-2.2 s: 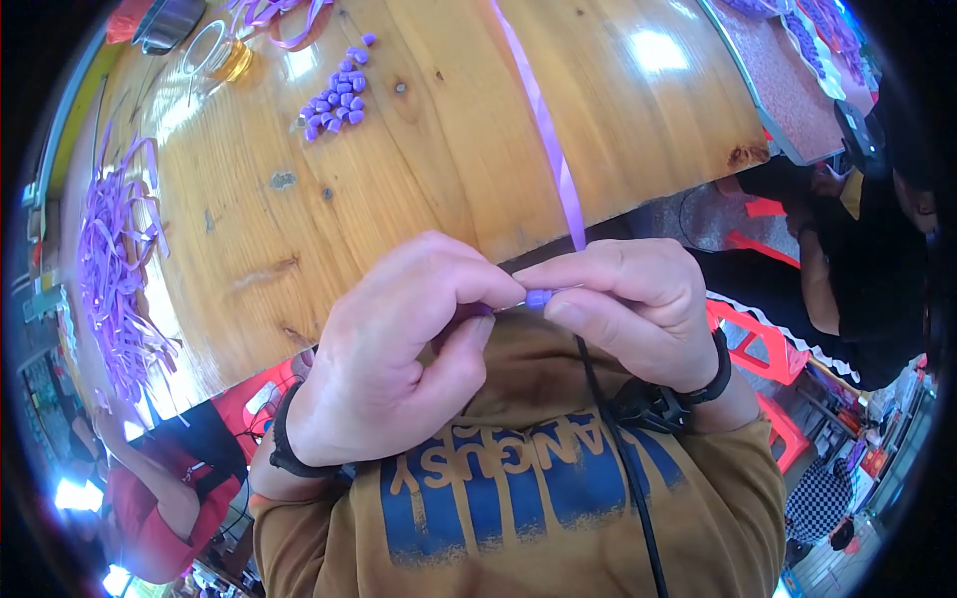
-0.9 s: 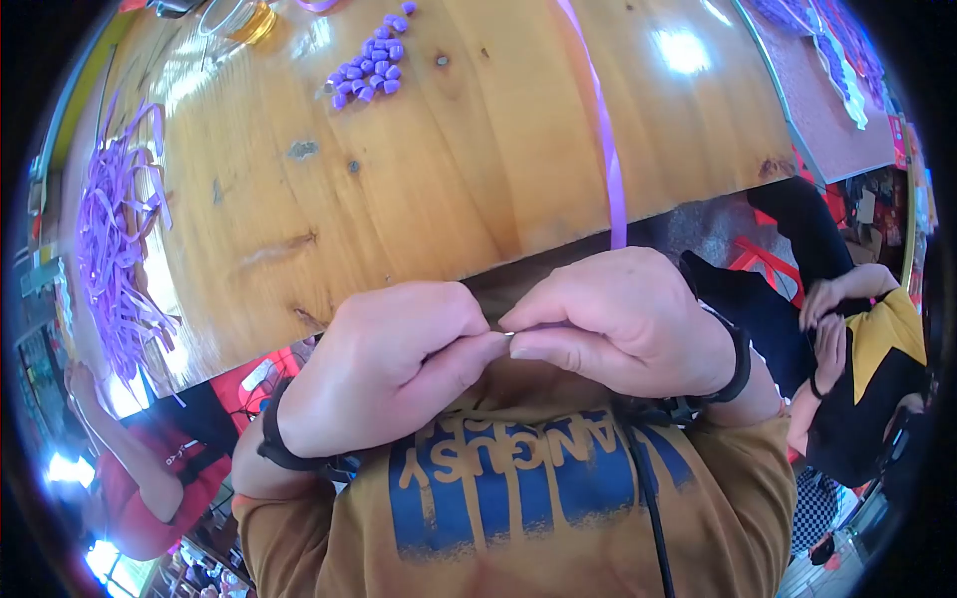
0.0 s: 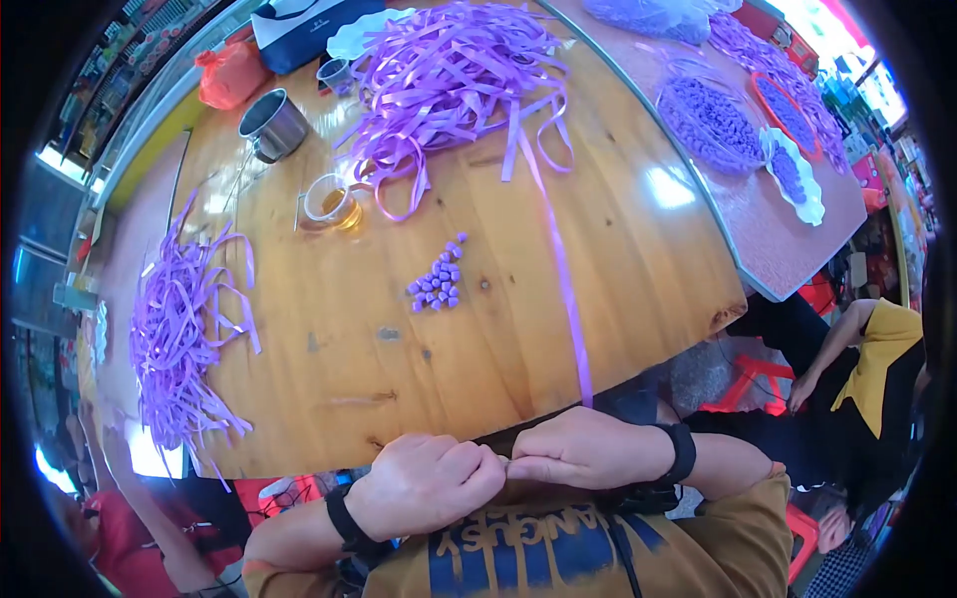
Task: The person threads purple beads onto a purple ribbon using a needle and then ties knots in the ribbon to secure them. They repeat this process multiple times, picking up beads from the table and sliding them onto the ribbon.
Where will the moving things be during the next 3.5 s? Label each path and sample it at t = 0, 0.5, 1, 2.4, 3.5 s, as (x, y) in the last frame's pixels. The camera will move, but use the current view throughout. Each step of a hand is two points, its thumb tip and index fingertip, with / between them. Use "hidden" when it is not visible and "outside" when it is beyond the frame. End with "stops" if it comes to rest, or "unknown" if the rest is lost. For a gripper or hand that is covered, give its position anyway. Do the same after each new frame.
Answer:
purple satin ribbon: (568, 292) (583, 299) (582, 330) (502, 353) (474, 341)
thin metal needle: (504, 462) (507, 505) (498, 459) hidden (364, 450)
round purple bead: hidden hidden (486, 463) hidden (609, 318)
left hand: (475, 474)/(487, 464) (498, 512)/(483, 522) (470, 479)/(456, 485) (422, 487)/(409, 486) (355, 466)/(372, 463)
right hand: (517, 474)/(535, 468) (523, 525)/(541, 500) (541, 462)/(541, 445) (443, 477)/(460, 476) (584, 319)/(579, 293)

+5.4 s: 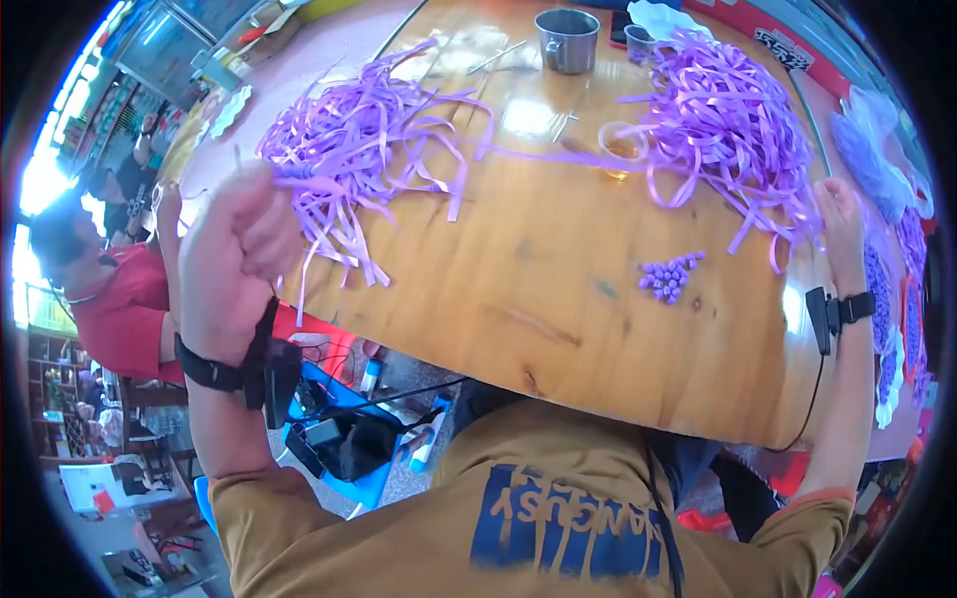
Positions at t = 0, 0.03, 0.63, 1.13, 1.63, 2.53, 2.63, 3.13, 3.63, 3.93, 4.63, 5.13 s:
purple satin ribbon: (546, 157) (508, 164) (470, 209) stops
thin metal needle: (238, 158) (249, 161) (507, 249) (647, 314) (653, 305) (657, 449) (658, 447) (656, 435) (659, 462) (673, 460) (622, 390) (616, 379)
round purple bead: hidden hidden hidden hidden hidden (678, 458) (680, 454) (683, 445) (690, 469) (680, 457) (619, 391) (610, 382)
left hand: (242, 171)/(234, 210) (228, 164)/(222, 201) (430, 245)/(426, 238) (629, 314)/(622, 312) (629, 309)/(622, 306) (634, 450)/(638, 447) (636, 450)/(640, 447) (632, 433)/(647, 432) (642, 450)/(666, 452) (645, 449)/(675, 448) (611, 392)/(632, 380) (607, 378)/(622, 369)
right hand: (823, 191)/(819, 190) (826, 193)/(823, 193) (756, 381)/(761, 337) (675, 319)/(679, 292) (676, 314)/(675, 300) (672, 471)/(685, 448) (673, 466)/(691, 437) (670, 457)/(708, 414) (677, 472)/(724, 437) (681, 466)/(726, 426) (883, 309)/(883, 312) (865, 315)/(864, 320)

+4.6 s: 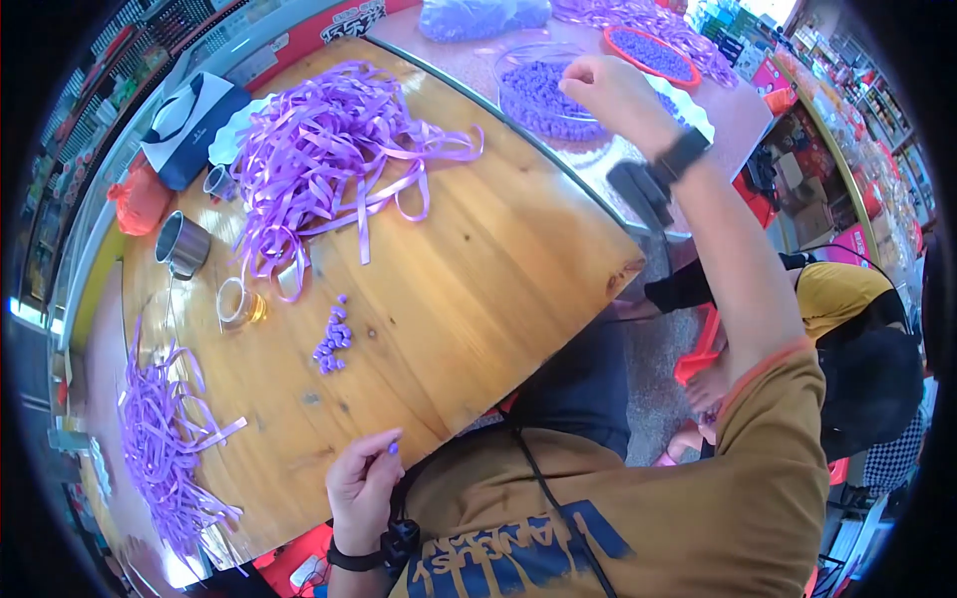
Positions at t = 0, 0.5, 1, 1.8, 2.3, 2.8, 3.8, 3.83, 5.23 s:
thin metal needle: (395, 446) (385, 443) (391, 448) (436, 439) (431, 430) hidden hidden hidden hidden
round purple bead: (393, 448) (382, 449) (389, 454) (427, 455) hidden hidden (351, 444) (353, 443) (379, 476)
left hand: (391, 454)/(392, 433) (378, 449)/(380, 433) (386, 456)/(389, 438) (417, 462)/(419, 436) (411, 458)/(415, 427) (419, 464)/(418, 429) (351, 451)/(353, 433) (352, 451)/(354, 433) (384, 482)/(387, 467)
right hand: (561, 93)/(572, 92) (579, 112)/(585, 115) (568, 127)/(551, 106) (443, 426)/(432, 393) (444, 427)/(433, 404) (447, 436)/(437, 416) (467, 462)/(464, 454) (477, 453)/(472, 447) (431, 292)/(404, 246)

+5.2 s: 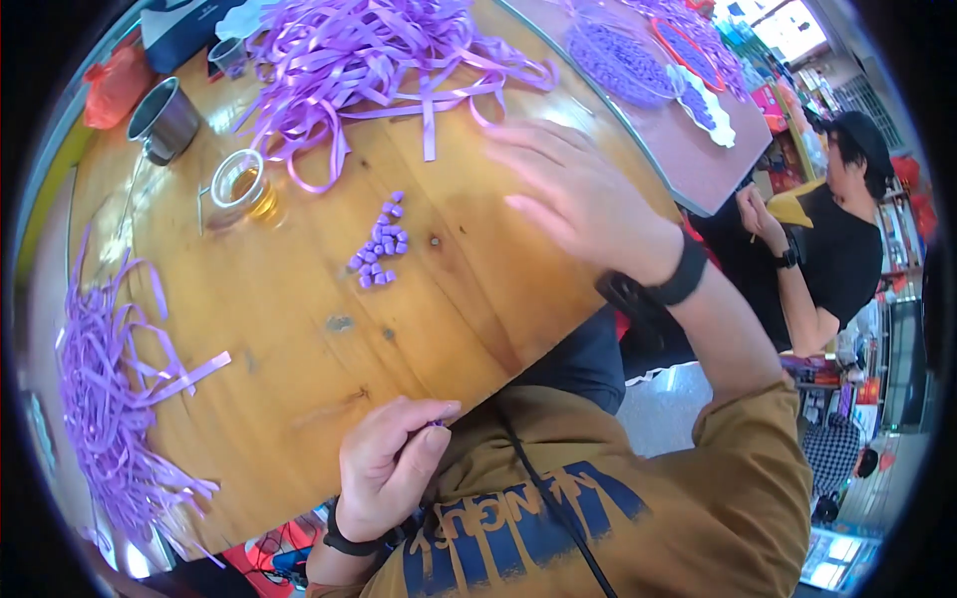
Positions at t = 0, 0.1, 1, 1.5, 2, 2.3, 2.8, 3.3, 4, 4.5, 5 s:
purple satin ribbon: (429, 123) (429, 123) (500, 198) (461, 239) (438, 243) (436, 244) (435, 243) (434, 241) (447, 242) (438, 236) (446, 241)
thin metal needle: hidden hidden hidden (538, 360) (505, 367) (492, 364) (480, 372) (463, 377) (468, 370) stops
round purple bead: (434, 425) (426, 416) (457, 401) (496, 389) (465, 396) hidden hidden hidden hidden hidden hidden
oblong purple bead: hidden hidden (464, 399) (512, 378) (480, 385) (468, 384) (463, 387) (441, 397) (451, 384) stops
left hand: (439, 432)/(444, 412) (431, 426)/(435, 403) (463, 405)/(473, 379) (501, 394)/(510, 326) (483, 400)/(478, 346) (473, 392)/(475, 336) (468, 400)/(479, 353) (454, 408)/(469, 369) (453, 399)/(466, 359) (473, 397)/(474, 350) (474, 397)/(473, 347)
right hand: (513, 205)/(496, 148) (457, 188)/(435, 121) (591, 313)/(588, 311) (563, 335)/(546, 315) (524, 359)/(516, 331) (514, 362)/(509, 337) (513, 368)/(506, 342) (494, 369)/(489, 353) (500, 358)/(495, 353) (507, 348)/(505, 339) (503, 353)/(503, 348)

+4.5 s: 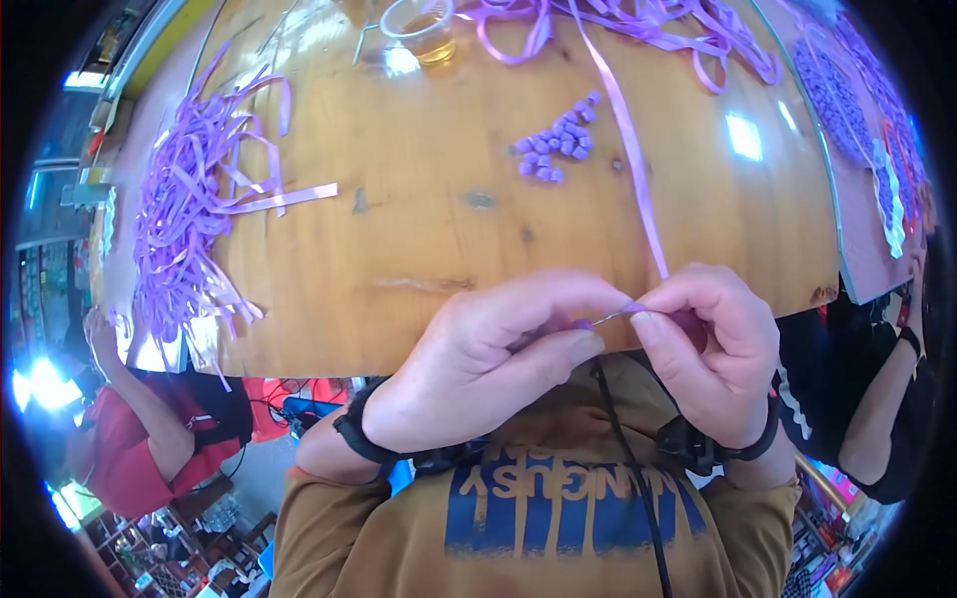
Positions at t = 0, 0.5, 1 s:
right hand: (648, 318)/(652, 306) (640, 321)/(646, 315) (638, 328)/(634, 323)

